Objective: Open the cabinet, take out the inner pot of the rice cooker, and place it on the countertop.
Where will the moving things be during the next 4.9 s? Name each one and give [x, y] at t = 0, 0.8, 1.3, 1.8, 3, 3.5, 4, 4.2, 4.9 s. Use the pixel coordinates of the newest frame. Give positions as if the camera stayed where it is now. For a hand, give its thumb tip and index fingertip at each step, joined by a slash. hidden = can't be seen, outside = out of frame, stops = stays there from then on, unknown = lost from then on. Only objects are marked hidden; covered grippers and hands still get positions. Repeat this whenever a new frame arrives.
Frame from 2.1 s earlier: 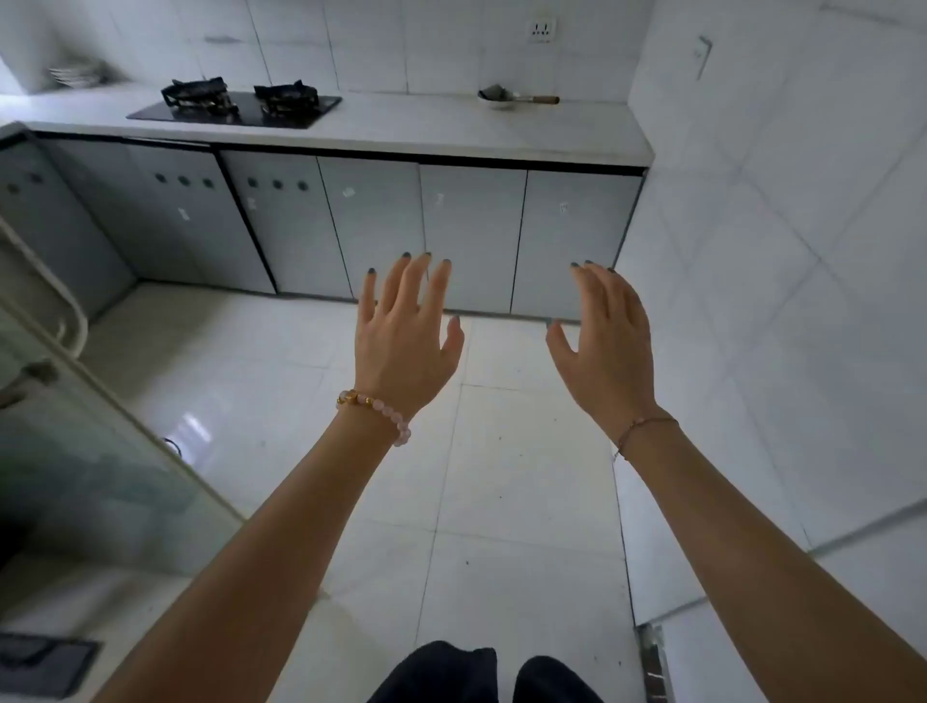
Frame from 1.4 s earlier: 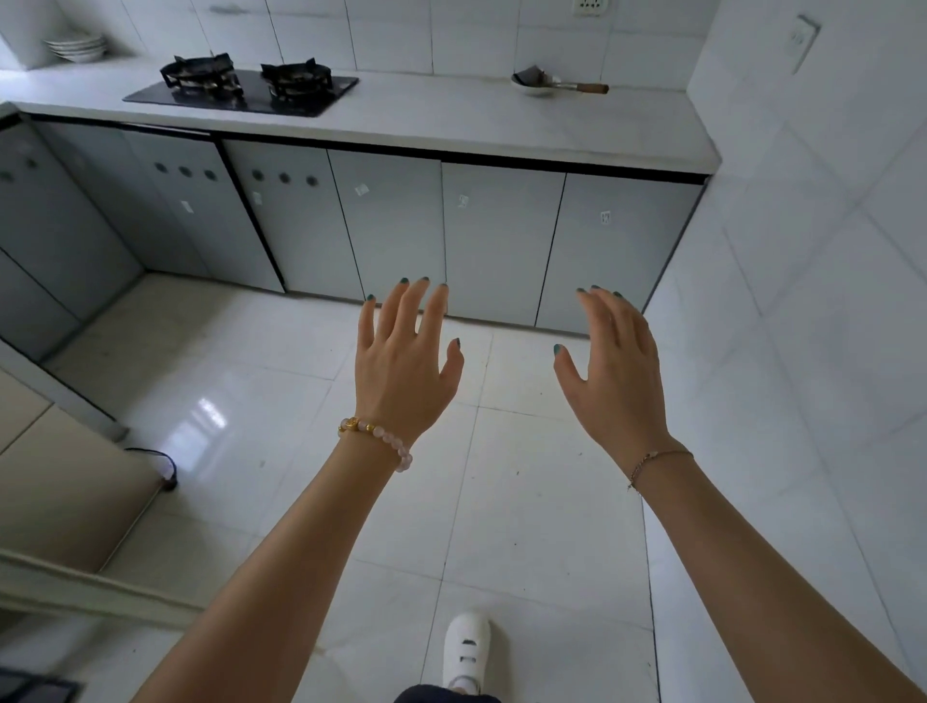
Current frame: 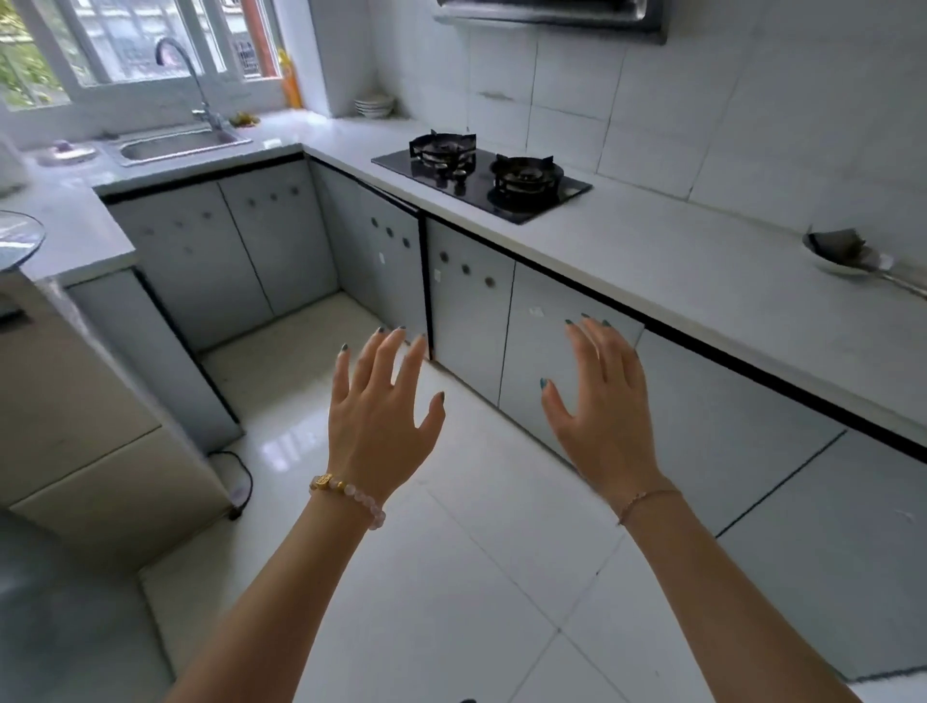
left hand: [439, 390]/[414, 347] [348, 251]/[326, 222] [293, 214]/[270, 195] [288, 169]/[266, 151] [166, 153]/[142, 146] [133, 175]/[106, 174] [126, 173]/[105, 178] [141, 195]/[131, 200] [128, 233]/[122, 238]
right hand: [548, 380]/[569, 332] [418, 229]/[423, 199] [358, 193]/[359, 169] [332, 152]/[328, 132] [196, 132]/[189, 121] [139, 153]/[120, 141] [126, 166]/[101, 158] [131, 173]/[108, 170] [128, 168]/[105, 164]

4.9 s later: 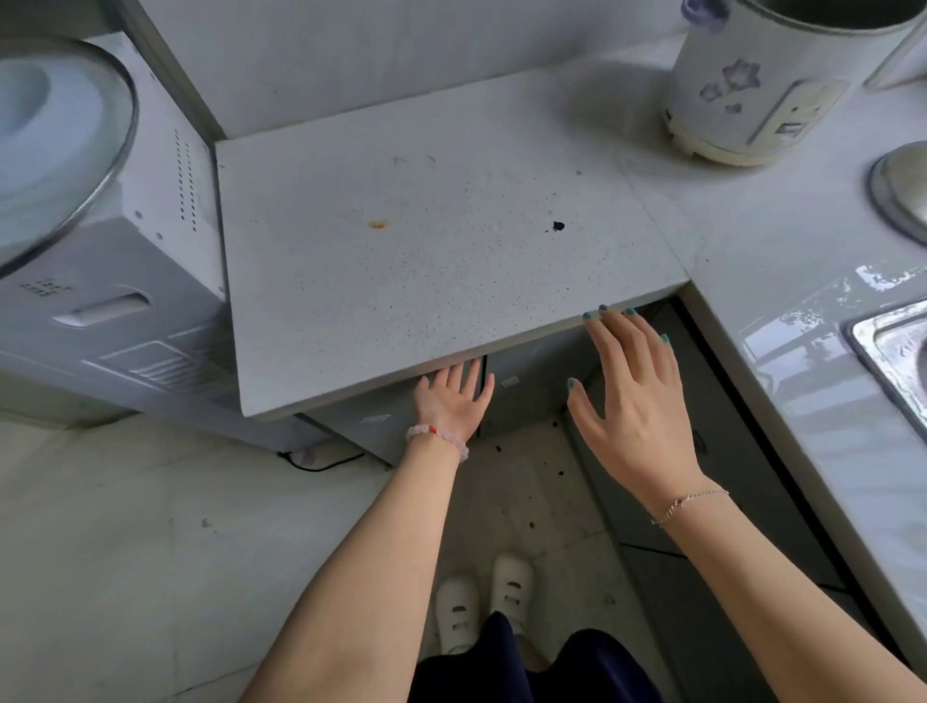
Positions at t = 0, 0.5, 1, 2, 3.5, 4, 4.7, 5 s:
gray cabinet door with black frame: [394, 417] [398, 431] [385, 468] [324, 538] [355, 581] stops
gray cabinet door with black frame: [532, 380] [532, 380] [532, 380] [532, 380] [564, 359] [575, 356] [600, 411] [625, 410]
left hand: [430, 373]/[461, 357] [453, 408]/[472, 394] [446, 506]/[440, 508] [318, 549]/[290, 497] [378, 439]/[343, 390] [379, 467]/[344, 418] [456, 479]/[428, 418] [468, 482]/[441, 420]
right hand: [574, 376]/[593, 316] [569, 417]/[589, 353] [519, 465]/[536, 399] [428, 494]/[431, 423] [535, 360]/[501, 354] [540, 355]/[502, 352] [642, 454]/[650, 466] [709, 468]/[710, 460]

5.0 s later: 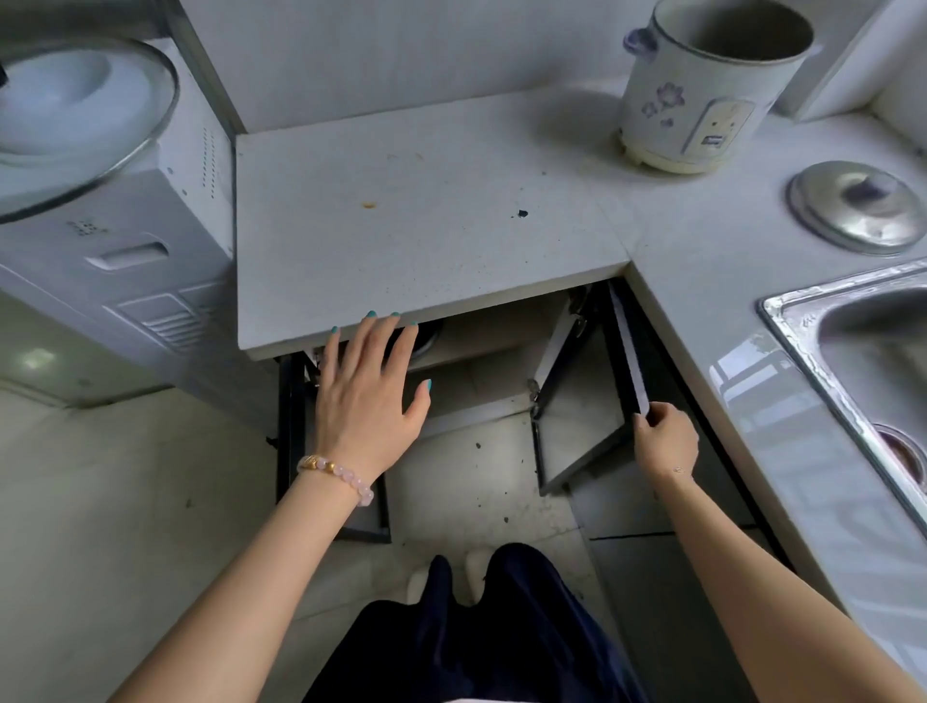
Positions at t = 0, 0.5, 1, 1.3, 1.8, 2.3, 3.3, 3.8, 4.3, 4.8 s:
black rice cooker inner pot: [423, 338] [423, 338] [423, 338] [423, 338] [423, 338] [423, 338] [425, 360] [445, 380] [456, 401] [463, 397]
left hand: [418, 378]/[402, 335] [423, 385]/[407, 341] [408, 407]/[393, 368] [423, 425]/[410, 394] [422, 427]/[409, 402] [415, 445]/[401, 424] [412, 439]/[408, 428] [412, 414]/[420, 408] [426, 449]/[419, 453] [399, 434]/[399, 433]
right hand: [640, 415]/[644, 413] [648, 429]/[673, 397] [536, 411]/[552, 356] [481, 426]/[490, 371] [445, 413]/[453, 384] [431, 352]/[413, 355] [453, 394]/[455, 396] [481, 418]/[483, 422] [513, 438]/[516, 448] [592, 399]/[573, 403]

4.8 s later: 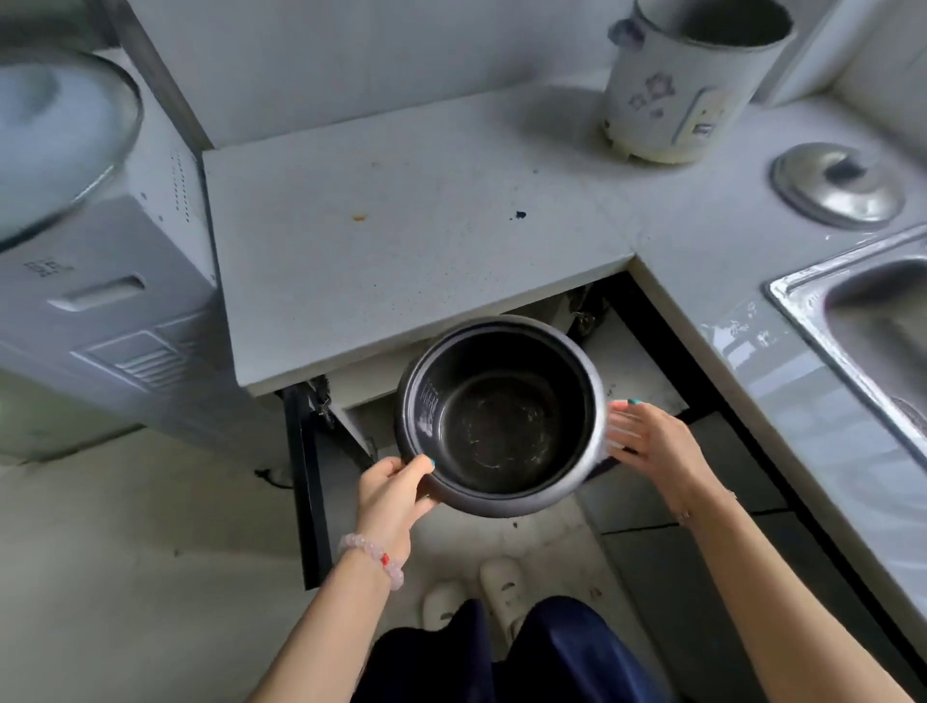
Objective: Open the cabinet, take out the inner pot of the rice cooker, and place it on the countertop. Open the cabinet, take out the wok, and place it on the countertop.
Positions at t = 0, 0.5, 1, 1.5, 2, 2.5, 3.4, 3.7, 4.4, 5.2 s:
black rice cooker inner pot: [500, 416] [438, 248] [416, 208] [431, 197] stops
gray cabinet door with black frame: [326, 486] [326, 486] [326, 486] [326, 486] [341, 489] [348, 495] [418, 430] [391, 417] stops
gray cabinet door with black frame: [633, 370] [633, 370] [633, 370] [633, 370] [633, 370] [633, 370] [633, 370] [633, 370] [611, 393] [553, 377]
left hand: [431, 462]/[430, 460] [366, 301]/[364, 302] [374, 257]/[371, 255] [357, 304]/[351, 290] [331, 501]/[292, 480] [341, 503]/[336, 485] [446, 378]/[421, 343] [499, 352]/[488, 274] [524, 341]/[504, 265] [471, 315]/[444, 242]
right hand: [624, 403]/[604, 408] [639, 271]/[619, 270] [618, 237]/[626, 210] [592, 272]/[602, 232] [528, 313]/[541, 255] [514, 330]/[523, 272] [585, 362]/[596, 318] [656, 427]/[656, 407] [689, 441]/[693, 424] [590, 289]/[614, 232]

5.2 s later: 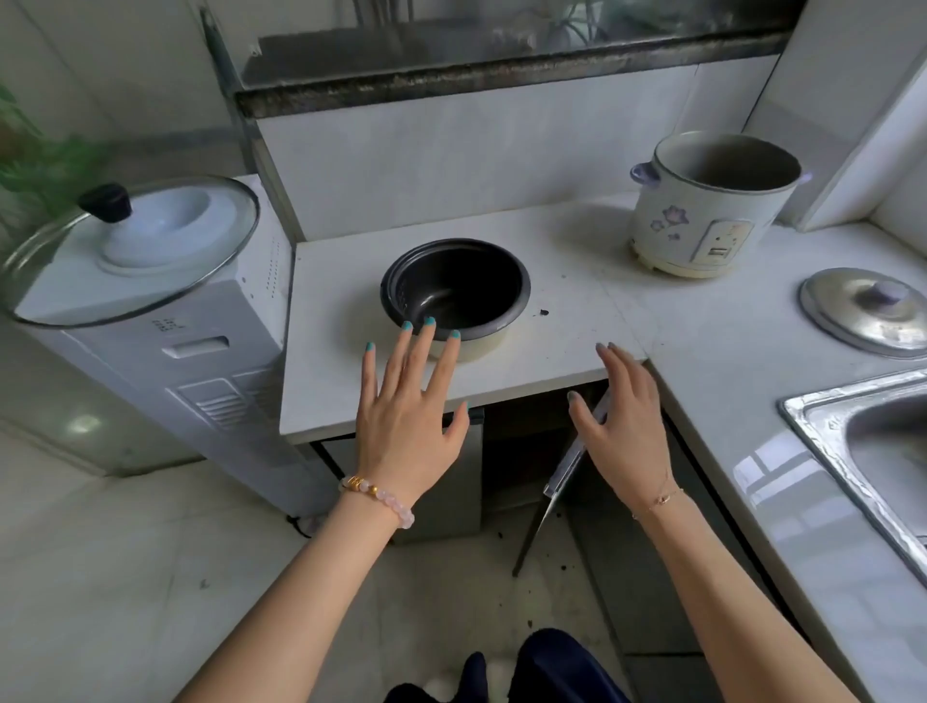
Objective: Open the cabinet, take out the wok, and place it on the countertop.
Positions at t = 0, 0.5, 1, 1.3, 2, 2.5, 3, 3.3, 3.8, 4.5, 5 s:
left hand: [459, 400]/[446, 339] [631, 335]/[634, 257] [798, 347]/[856, 258] [769, 400]/[863, 325] unknown
right hand: [570, 389]/[597, 342] [768, 332]/[836, 270] outside outside unknown

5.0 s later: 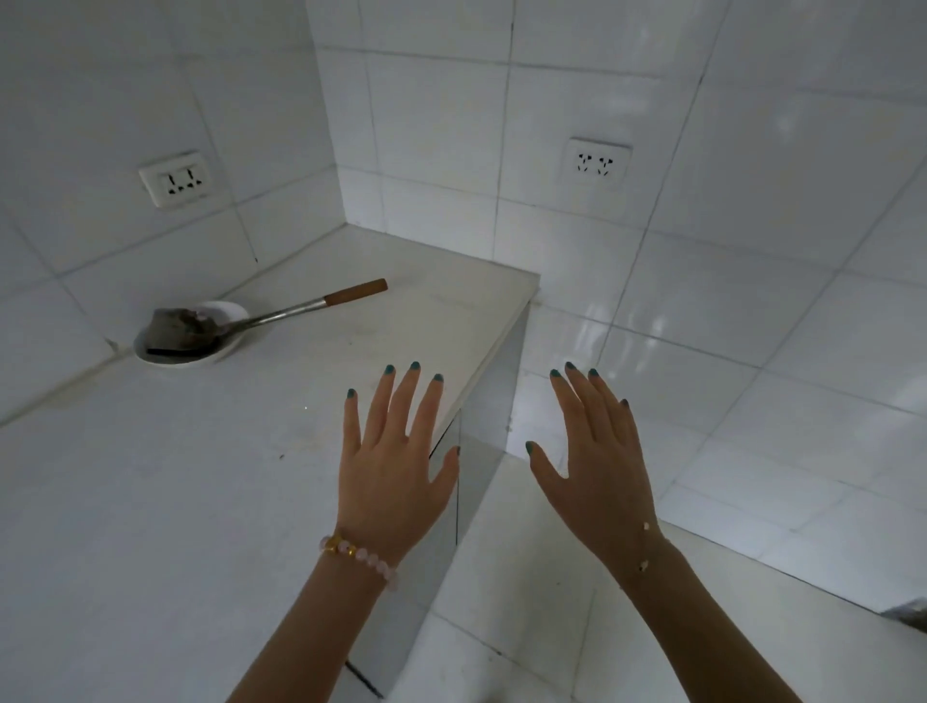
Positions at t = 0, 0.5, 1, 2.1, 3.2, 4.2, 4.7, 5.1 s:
gray cabinet door with black frame: [490, 413] [490, 413] [490, 413] [520, 383] [590, 395] [600, 365] stops
left hand: [451, 442]/[429, 382] [444, 355]/[414, 316] [481, 342]/[440, 322] [525, 405]/[478, 389] [677, 377]/[631, 365] [708, 394]/[661, 382] [661, 417]/[614, 406] [606, 444]/[566, 443]
right hand: [531, 440]/[556, 377] [491, 344]/[495, 304] [516, 357]/[504, 354] [511, 387]/[497, 405] [655, 379]/[656, 385] [669, 359]/[657, 342] [633, 370]/[609, 338] [574, 426]/[552, 399]

